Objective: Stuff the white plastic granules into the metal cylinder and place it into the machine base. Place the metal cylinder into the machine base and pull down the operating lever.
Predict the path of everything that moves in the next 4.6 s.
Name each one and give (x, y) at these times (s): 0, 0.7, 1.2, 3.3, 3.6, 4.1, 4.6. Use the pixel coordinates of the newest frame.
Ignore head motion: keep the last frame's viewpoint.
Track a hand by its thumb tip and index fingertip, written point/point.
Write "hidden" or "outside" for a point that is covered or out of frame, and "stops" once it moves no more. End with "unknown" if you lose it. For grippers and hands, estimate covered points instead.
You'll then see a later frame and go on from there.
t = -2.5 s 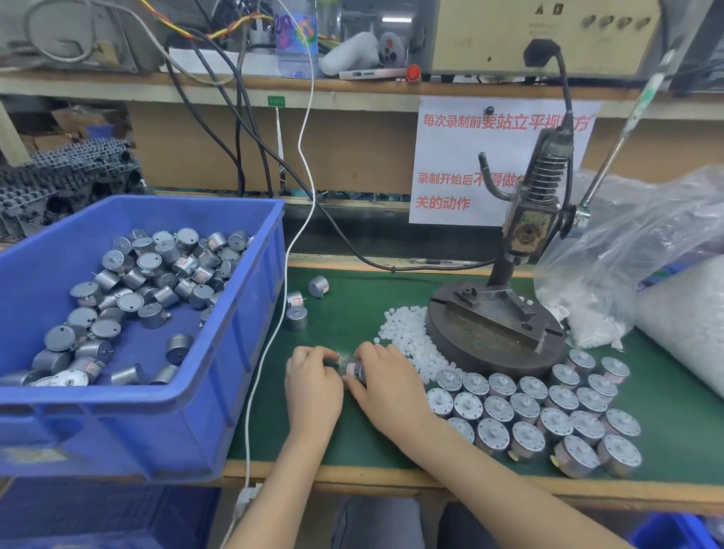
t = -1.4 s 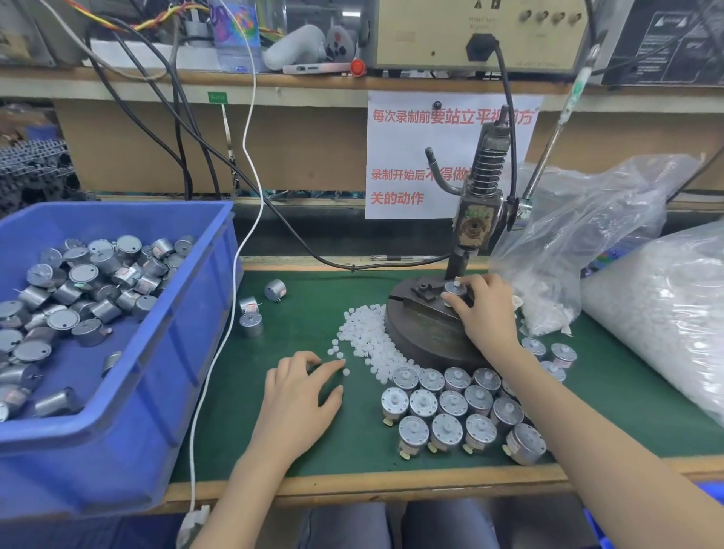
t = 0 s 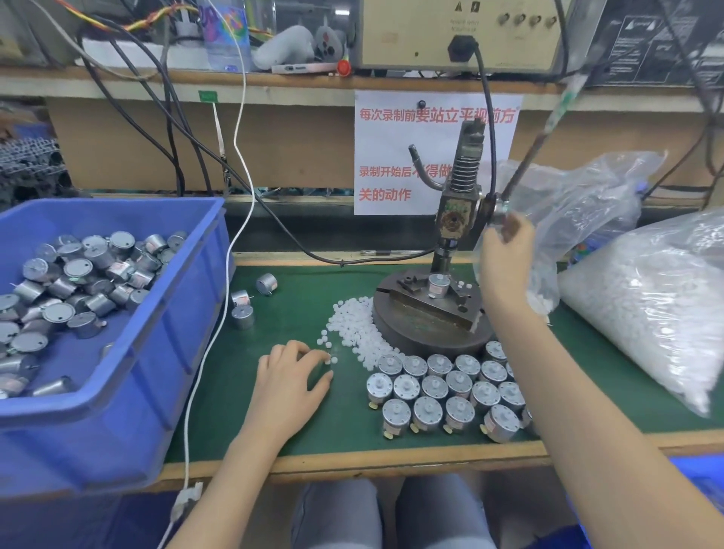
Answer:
silver metal cylinder: (439, 284) (468, 313) (565, 362) (554, 369) stops
silver metal cylinder: (243, 316) (243, 316) (243, 316) hidden (264, 325) (328, 332) (308, 340)
metal press lever: (541, 138) (531, 126) stops
left hand: (330, 366)/(330, 352) (329, 364)/(329, 354) (329, 364)/(330, 353) (290, 363)/(288, 344) (307, 365)/(310, 352) (311, 357)/(314, 360) (289, 356)/(295, 365)
right hand: (486, 232)/(504, 209) (456, 308)/(475, 306) (548, 353)/(566, 357) (241, 327)/(242, 303) (263, 326)/(273, 309) (310, 337)/(320, 314) (303, 332)/(303, 308)

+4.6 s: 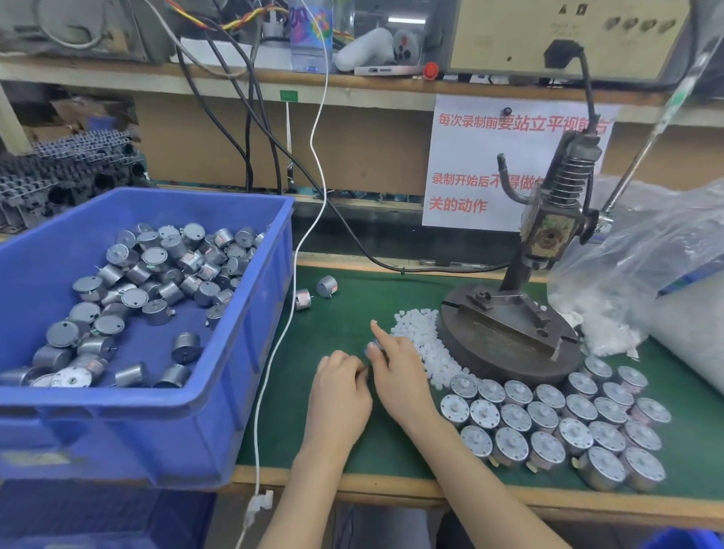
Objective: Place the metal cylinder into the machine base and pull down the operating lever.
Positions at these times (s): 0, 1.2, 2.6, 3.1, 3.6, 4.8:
silver metal cylinder: (374, 350) (361, 372) (466, 312) (527, 311) (522, 305) (517, 305)
metal press lever: (656, 131) (656, 131) (656, 131) (656, 131) (656, 131) (674, 117)
right hand: (371, 341)/(369, 315) (359, 362)/(354, 329) (450, 307)/(458, 293) (507, 309)/(520, 293) (511, 312)/(525, 289) (610, 177)/(626, 159)

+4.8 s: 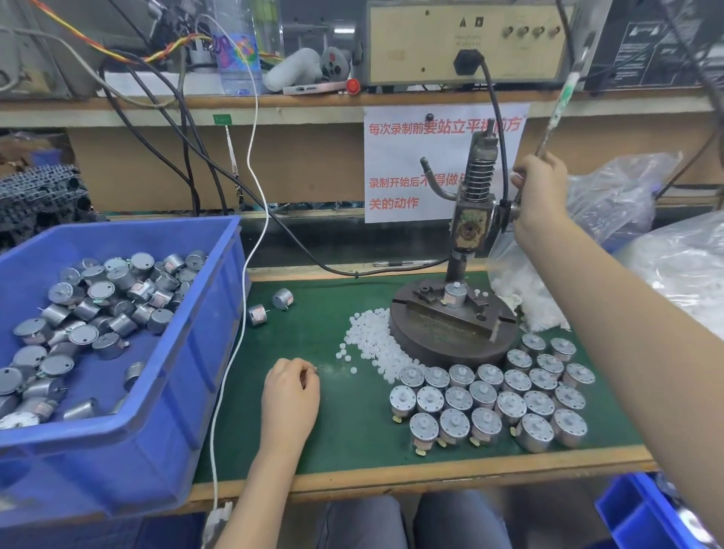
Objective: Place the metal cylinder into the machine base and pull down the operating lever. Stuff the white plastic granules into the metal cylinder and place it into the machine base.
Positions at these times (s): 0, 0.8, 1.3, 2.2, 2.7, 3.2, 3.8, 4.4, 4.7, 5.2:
silver metal cylinder: (455, 294) (456, 293) (464, 306) (596, 395) stops
silver metal cylinder: (258, 315) (258, 315) (258, 315) (258, 315) (258, 315) (261, 325) (265, 337) (341, 355) (324, 369) (315, 371)
metal press lever: (558, 113) (544, 133) stops
left hand: (304, 367)/(313, 370) (348, 376)/(349, 345) (352, 378)/(355, 352) (336, 382)/(338, 381) (326, 379)/(328, 381) (316, 392)/(303, 358) (323, 375)/(317, 356) (320, 371)/(318, 379) (304, 368)/(305, 371) (291, 362)/(294, 367)
right hand: (513, 170)/(528, 153) (462, 292)/(470, 272) (450, 302)/(466, 291) (598, 410)/(608, 367) (328, 358)/(323, 335) (261, 328)/(252, 298) (263, 336)/(272, 315) (334, 349)/(343, 334) (324, 356)/(326, 336) (310, 366)/(315, 340)

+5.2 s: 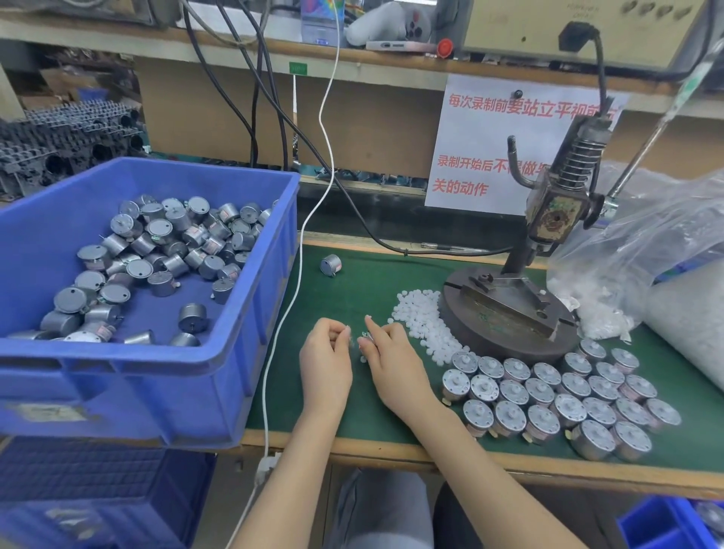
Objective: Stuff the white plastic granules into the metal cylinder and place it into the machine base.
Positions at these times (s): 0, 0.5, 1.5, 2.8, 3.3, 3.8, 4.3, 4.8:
silver metal cylinder: (365, 341) (352, 338) (391, 360) (520, 287) (520, 287) (520, 287) (520, 287) (519, 303)
metal press lever: (662, 122) (662, 122) (662, 122) (662, 122) outside (721, 165) (652, 143) (652, 143)
left hand: (342, 328)/(345, 333) (337, 329)/(342, 333) (344, 334)/(350, 342) (395, 338)/(405, 319) (401, 333)/(410, 313) (398, 332)/(405, 320) (396, 331)/(395, 331) (398, 333)/(392, 335)
right hand: (360, 335)/(365, 310) (348, 346)/(351, 312) (389, 355)/(387, 339) (568, 264)/(584, 235) (627, 168)/(632, 169) (622, 181)/(631, 192) (566, 255)/(571, 245) (500, 309)/(514, 298)

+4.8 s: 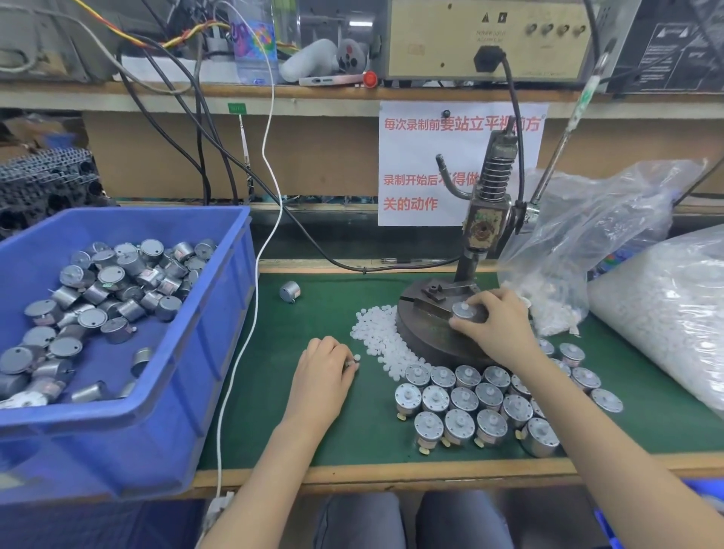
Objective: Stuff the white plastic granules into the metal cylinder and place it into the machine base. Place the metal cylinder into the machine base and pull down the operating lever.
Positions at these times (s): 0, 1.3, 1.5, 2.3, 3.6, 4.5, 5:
silver metal cylinder: (465, 311) (465, 370) stops
silver metal cylinder: (290, 292) (290, 292) (290, 292) (301, 304) (328, 364) (313, 363) (336, 391)
left hand: (354, 353)/(350, 355) (332, 368)/(329, 371) (330, 367)/(329, 370) (342, 372)/(335, 375) (296, 357)/(308, 355) stops
right hand: (450, 318)/(463, 306) (327, 327)/(331, 295) (290, 318)/(293, 287) (295, 307)/(306, 289) (328, 352)/(326, 330) (312, 363)/(313, 331) (334, 383)/(336, 367)

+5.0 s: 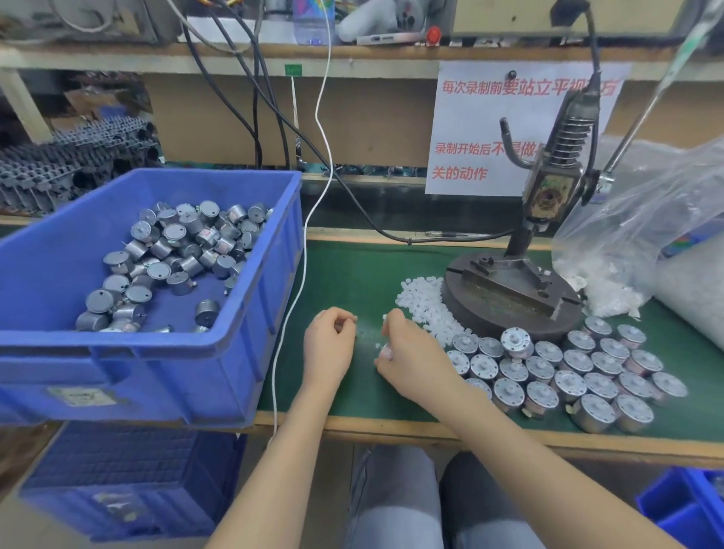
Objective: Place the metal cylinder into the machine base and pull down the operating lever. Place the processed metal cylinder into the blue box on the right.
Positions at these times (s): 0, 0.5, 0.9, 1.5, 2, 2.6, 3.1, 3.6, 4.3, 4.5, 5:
silver metal cylinder: (516, 342) (516, 342) (516, 342) (516, 342) (516, 342) (515, 341) (564, 350) hidden hidden hidden hidden
silver metal cylinder: (386, 352) (514, 266) (519, 263) (521, 267) (521, 267) (517, 267) (657, 318) (690, 415) (665, 379) (646, 376) (648, 379)
metal press lever: (654, 100) (654, 100) (654, 100) (675, 77) (688, 130) (654, 98) stops
left hand: (345, 321)/(356, 320) (350, 322)/(354, 327) (378, 309)/(369, 306) (429, 314)/(428, 304) (429, 315)/(424, 305) (523, 331)/(520, 312) (578, 353)/(575, 319) (617, 355)/(608, 327) (615, 350)/(612, 322) (615, 350)/(612, 322) (615, 356)/(612, 328)
right hand: (382, 345)/(385, 330) (499, 266)/(515, 259) (498, 260)/(529, 255) (605, 145)/(617, 131) (597, 185)/(604, 165) (508, 265)/(520, 240) (624, 312)/(640, 293) (662, 412)/(674, 389) (605, 386)/(635, 333) (613, 377)/(629, 340) (610, 374)/(631, 343)

